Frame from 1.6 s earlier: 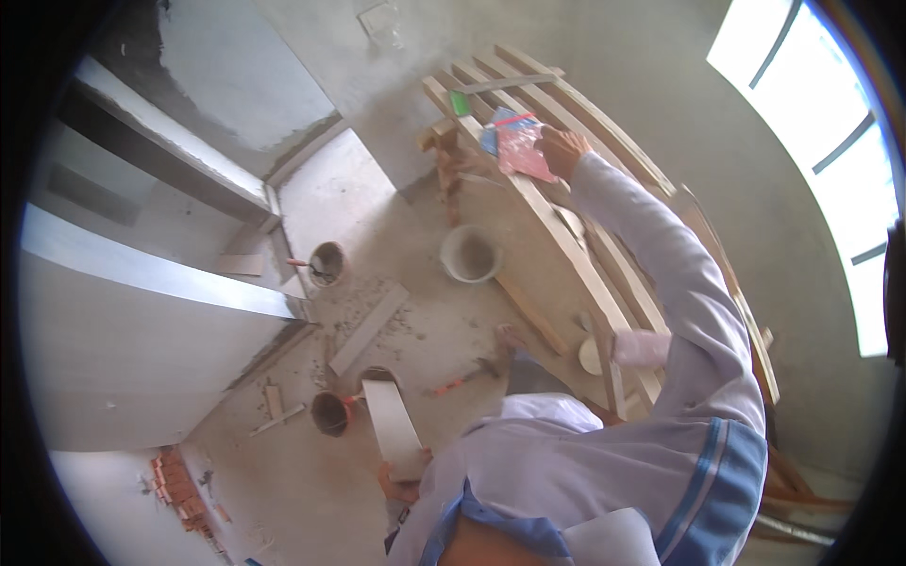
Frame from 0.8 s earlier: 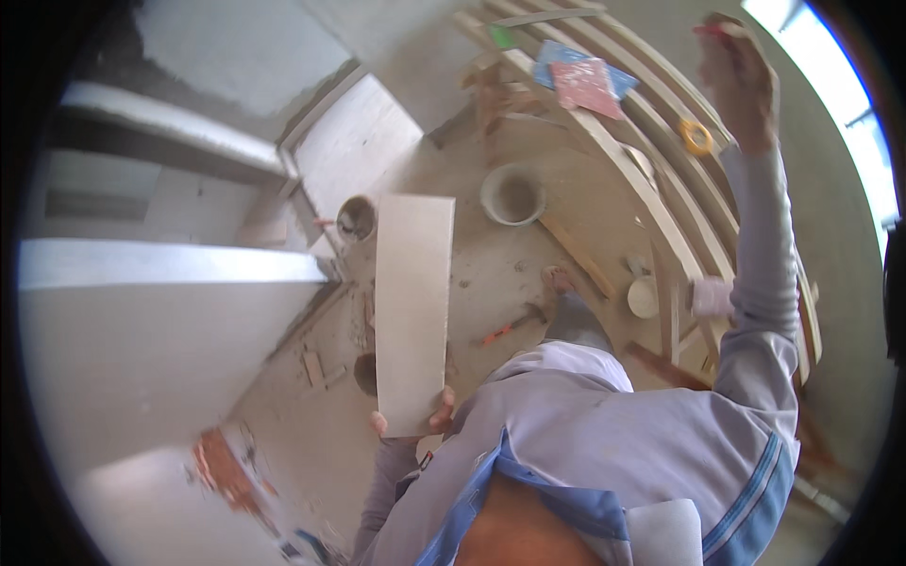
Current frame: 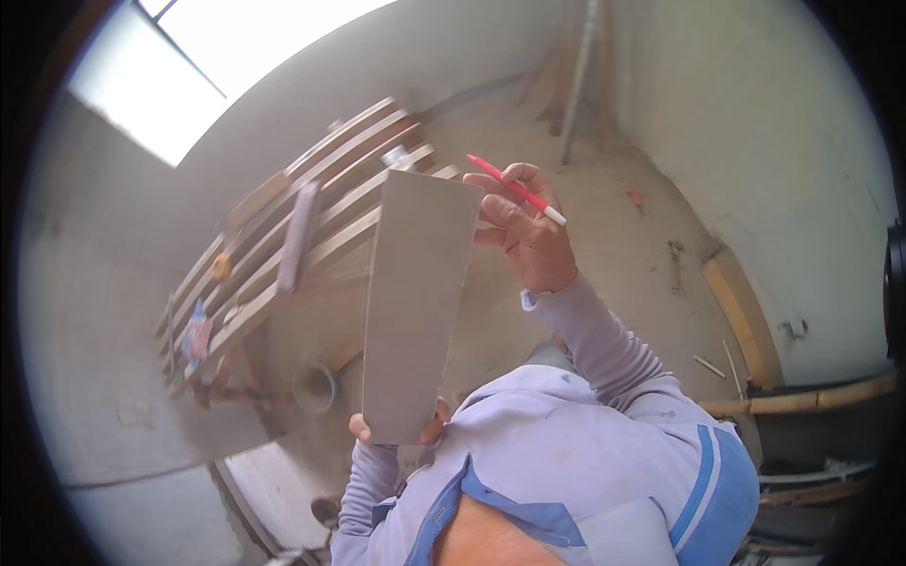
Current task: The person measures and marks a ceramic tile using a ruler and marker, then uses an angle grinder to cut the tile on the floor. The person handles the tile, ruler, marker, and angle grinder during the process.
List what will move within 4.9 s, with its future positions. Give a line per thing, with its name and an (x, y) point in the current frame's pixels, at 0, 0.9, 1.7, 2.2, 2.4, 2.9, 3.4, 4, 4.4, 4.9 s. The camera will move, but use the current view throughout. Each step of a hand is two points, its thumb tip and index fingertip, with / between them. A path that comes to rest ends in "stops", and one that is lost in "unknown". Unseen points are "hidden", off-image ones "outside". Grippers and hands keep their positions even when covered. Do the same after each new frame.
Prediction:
gray rectangular ceramic tile: (418, 304) (665, 134) (631, 124) (678, 122) (694, 115) (687, 88) (676, 66) (672, 115) (655, 130) (647, 177)
red marker with white end: (515, 190) (697, 124) (655, 227) (688, 221) (689, 212) (746, 106) (715, 80) (722, 135) (694, 208) (702, 224)
left hand: (381, 445)/(451, 395) (689, 198)/(633, 144) (624, 136)/(647, 117) (668, 131)/(692, 114) (685, 123)/(707, 109) (680, 96)/(701, 83) (673, 81)/(691, 68) (668, 112)/(666, 107) (651, 127)/(652, 122) (647, 179)/(653, 180)
right hand: (495, 193)/(504, 176) (689, 118)/(693, 117) (651, 234)/(652, 231) (686, 229)/(687, 222) (686, 217)/(688, 214) (735, 104)/(736, 99) (712, 86)/(704, 70) (715, 132)/(714, 129) (690, 208)/(696, 208) (696, 225)/(697, 218)

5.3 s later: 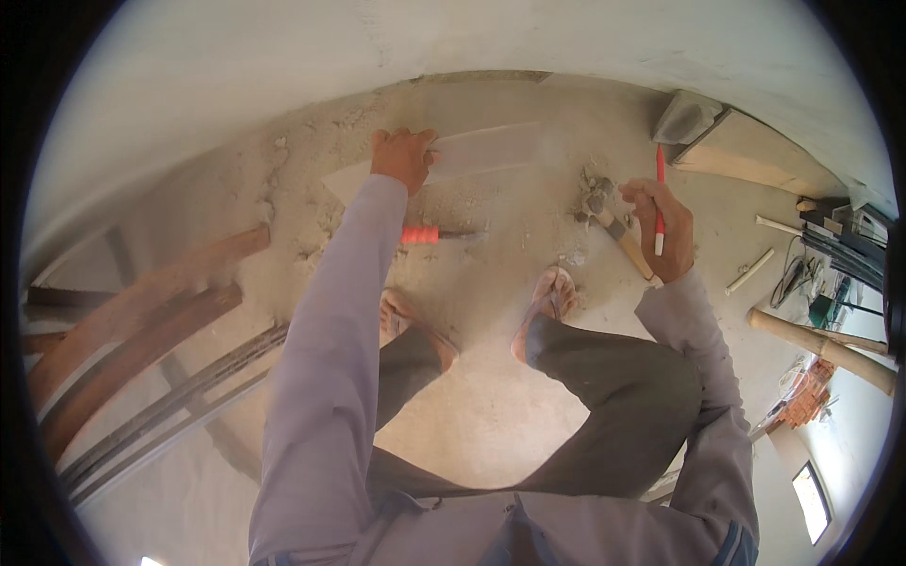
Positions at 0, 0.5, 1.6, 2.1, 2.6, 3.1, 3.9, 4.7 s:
gray rectangular ceramic tile: (432, 160) (446, 130) (446, 114) (448, 113) (447, 111) (453, 115) (446, 113) (445, 114)
red marker with white end: (660, 201) (624, 181) (593, 181) (582, 180) (578, 176) (509, 124) (496, 117) (464, 97)
left hand: (432, 158)/(431, 141) (444, 129)/(445, 99) (447, 144)/(456, 94) (446, 142)/(455, 91) (455, 143)/(467, 93) (413, 152)/(342, 149) (406, 140)/(351, 134) (404, 143)/(356, 133)
right hand: (641, 196)/(632, 187) (602, 176)/(601, 168) (574, 181)/(573, 175) (563, 182)/(563, 175) (561, 173)/(557, 165) (498, 116)/(486, 107) (474, 111)/(473, 106) (439, 97)/(441, 95)

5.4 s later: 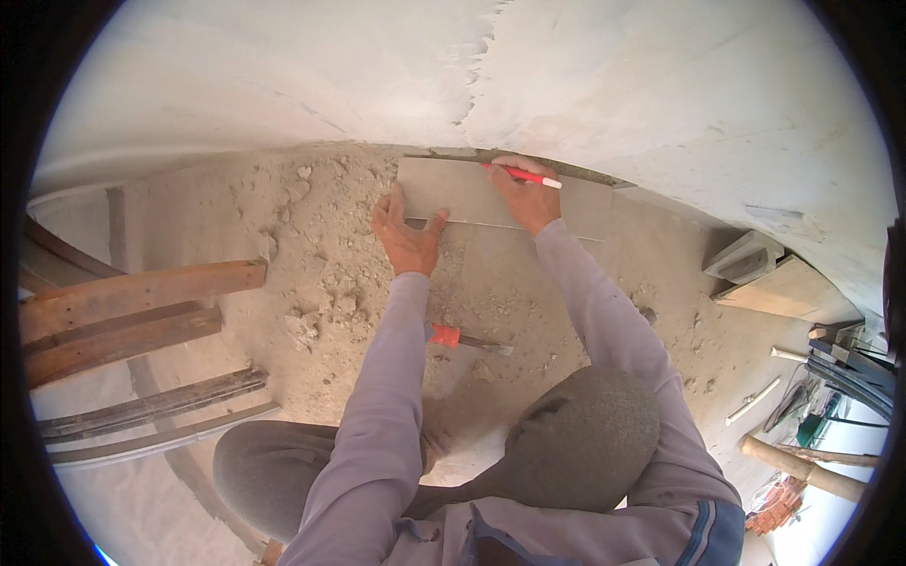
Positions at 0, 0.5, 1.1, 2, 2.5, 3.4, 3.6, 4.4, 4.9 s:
gray rectangular ceramic tile: (501, 195) (502, 194) (505, 194) hidden hidden outside outside outside outside
red marker with white end: (521, 174) (521, 173) (577, 254) hidden hidden hidden outside outside hidden
left hand: (445, 215)/(395, 188) (446, 214)/(396, 188) (421, 191)/(404, 183) unknown
right hand: (494, 170)/(494, 166) (493, 169)/(494, 166) (558, 232)/(543, 230) unknown

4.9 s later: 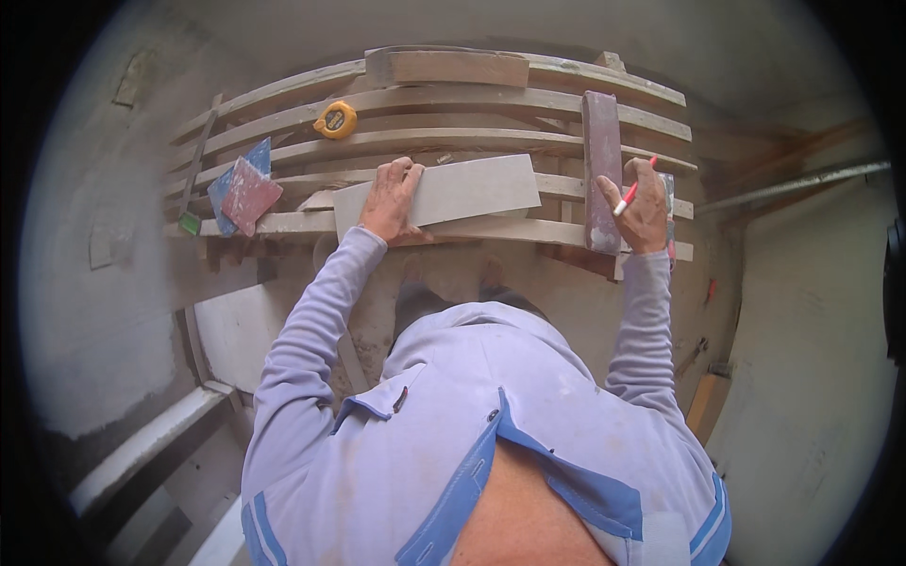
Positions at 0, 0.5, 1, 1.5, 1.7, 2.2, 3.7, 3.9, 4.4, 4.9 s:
gray rectangular ceramic tile: (439, 194) (435, 197) (435, 197) (435, 197) (435, 197) (435, 197) (276, 149) (265, 156) stops
red marker with white end: (634, 187) (549, 239) (509, 252) (424, 292) (411, 297) (564, 333) (348, 206) (344, 202) (288, 232) (427, 153)
steel square ruler with green handle: (198, 167) (198, 167) (205, 175) (188, 193) (354, 165) (558, 203) (295, 134) (293, 135) (226, 198) (272, 149)
left hand: (424, 238)/(418, 166) (392, 207)/(370, 151) (208, 198)/(196, 194) (202, 215)/(197, 191) (339, 205)/(350, 174) (506, 298)/(515, 201) (289, 191)/(252, 155) (272, 209)/(240, 167) (256, 218)/(237, 213) (295, 189)/(275, 171)
right hand: (599, 181)/(625, 169) (525, 228)/(538, 207) (490, 239)/(503, 217) (386, 276)/(405, 264) (386, 294)/(402, 275) (548, 297)/(561, 291) (316, 201)/(324, 190) (304, 199)/(313, 189) (268, 253)/(273, 228) (396, 151)/(398, 151)

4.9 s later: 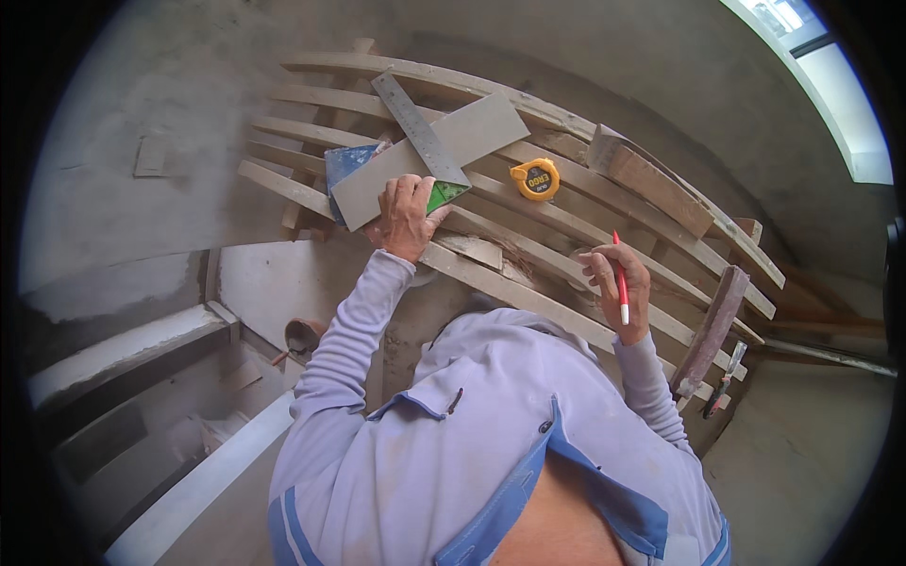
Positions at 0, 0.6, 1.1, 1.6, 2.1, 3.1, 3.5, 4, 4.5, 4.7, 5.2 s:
red marker with white end: (620, 277) (580, 226) (556, 214) (548, 208) (546, 208) (468, 130) (467, 129) (467, 127) (496, 164) (513, 173) (513, 157)
steel square ruler with green handle: (429, 146) (432, 140) (432, 141) (434, 137) (433, 139) (430, 132) (430, 132) (430, 133) (432, 130) (434, 134) (394, 141)
left hand: (444, 209)/(429, 179) (448, 217)/(449, 177) (451, 215)/(455, 175) (449, 213)/(455, 172) (447, 213)/(455, 173) (456, 204)/(457, 173) (457, 205)/(457, 173) (456, 205)/(458, 173) (456, 203)/(458, 168) (453, 204)/(457, 166) (394, 201)/(390, 167)
right hand: (593, 257)/(591, 253) (554, 220)/(556, 215) (534, 207)/(535, 199) (530, 213)/(528, 202) (526, 209)/(525, 202) (453, 133)/(455, 123) (453, 133)/(455, 123) (452, 132)/(455, 125) (483, 175)/(485, 172) (498, 186)/(498, 178) (504, 169)/(499, 153)

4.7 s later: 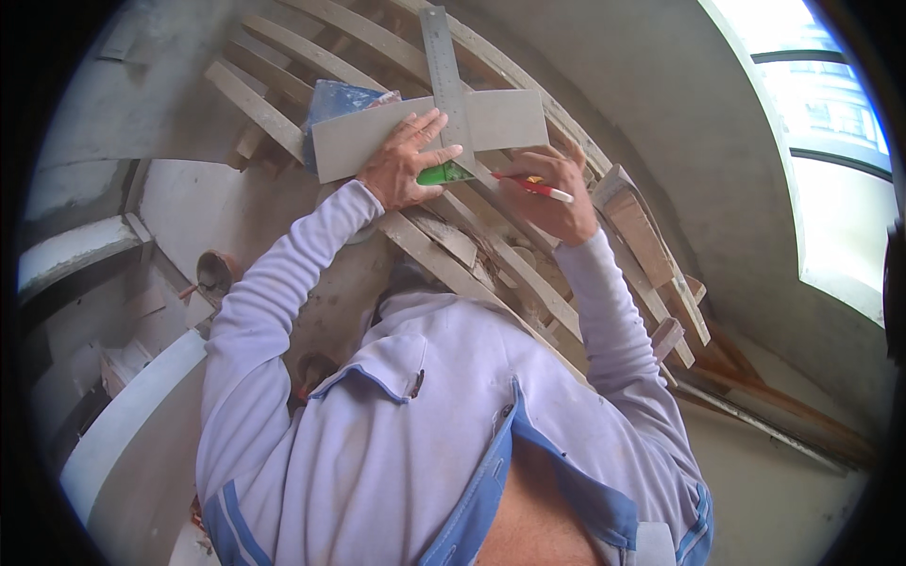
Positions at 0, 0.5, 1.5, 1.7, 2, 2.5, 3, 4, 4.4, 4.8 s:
gray rectangular ceramic tile: (430, 130) (430, 130) (414, 135) (416, 127) (410, 115) (305, 419) (363, 532) (355, 552) (330, 556) (322, 550)
red marker with white end: (535, 187) (558, 180) (351, 81) (351, 81) (351, 81) (351, 81) hidden hidden hidden hidden
steel square ruler with green handle: (450, 105) (414, 99) (327, 80) (327, 80) (327, 80) (327, 80) hidden hidden hidden hidden
left hand: (438, 184)/(459, 147) (383, 163)/(394, 125) (318, 302)/(321, 289) (391, 339)/(390, 335) (391, 338)/(387, 333) (342, 474)/(325, 488) (390, 533)/(363, 546) (366, 552)/(368, 565) (333, 560)/(340, 556) (319, 552)/(324, 548)
right hand: (506, 189)/(507, 180) (529, 179)/(529, 161) (490, 159)/(432, 88) (482, 147)/(436, 88) (493, 124)/(446, 71) (336, 400)/(284, 419) (355, 529)/(351, 548) (274, 503)/(271, 499) (272, 480)/(271, 474) (263, 489)/(263, 483)

